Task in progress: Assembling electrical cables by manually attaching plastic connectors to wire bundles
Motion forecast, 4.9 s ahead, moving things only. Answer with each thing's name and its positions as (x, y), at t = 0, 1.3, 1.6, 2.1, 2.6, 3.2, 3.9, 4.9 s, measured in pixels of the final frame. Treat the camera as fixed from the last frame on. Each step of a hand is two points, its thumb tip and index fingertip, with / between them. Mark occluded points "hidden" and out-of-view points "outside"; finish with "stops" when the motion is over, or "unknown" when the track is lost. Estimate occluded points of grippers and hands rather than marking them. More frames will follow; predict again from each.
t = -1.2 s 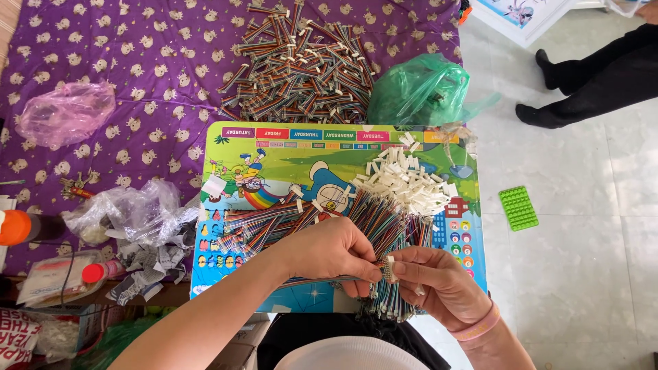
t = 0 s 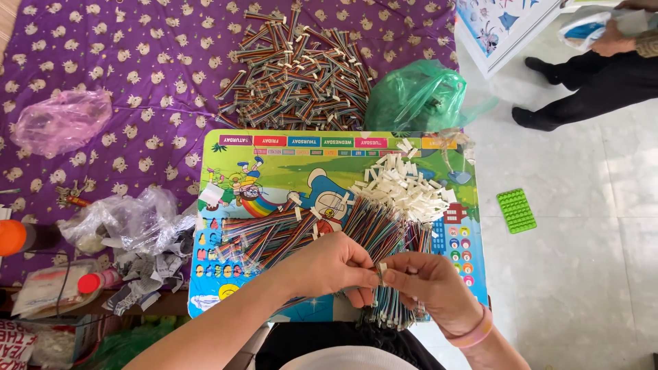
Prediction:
rainbow ribbon cable: (331, 286) (322, 275) (324, 271) (327, 272) (322, 266) (286, 238) stops
white plastic connector: (382, 272) (377, 266) (381, 265) (385, 265) (377, 260) (313, 201) stops
rainbow ribbon cable: hidden hidden hidden hidden hidden (418, 265) (407, 237) (378, 292)
left hand: (381, 282)/(373, 293) (371, 274)/(356, 291) (370, 270)/(352, 281) (378, 276)/(366, 263) (359, 265)/(353, 259) (380, 282)/(378, 282) (416, 277)/(422, 276) (412, 267)/(408, 280)
right hand: (385, 276)/(378, 273) (380, 272)/(378, 268) (383, 268)/(380, 263) (388, 265)/(385, 262) (395, 260)/(384, 253) (412, 296)/(419, 309) (407, 294)/(409, 309) (413, 246)/(405, 251)

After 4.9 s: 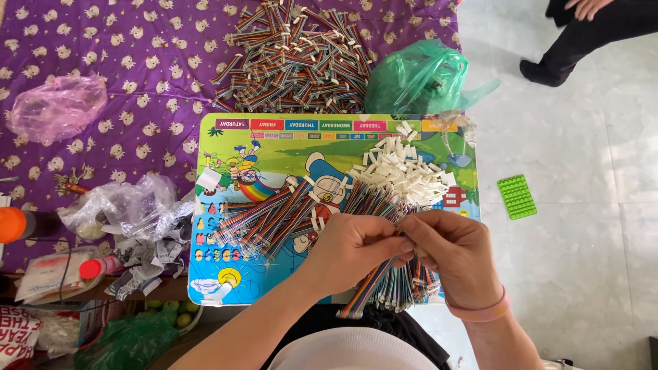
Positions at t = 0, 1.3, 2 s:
rainbow ribbon cable: (374, 269) (347, 272) (341, 286)
white plastic connector: hidden (399, 245) (395, 275)
left hand: (408, 244)/(404, 257) (384, 260)/(386, 269) (387, 286)/(384, 295)
right hand: (409, 224)/(401, 228) (403, 253)/(394, 232) (397, 280)/(393, 265)

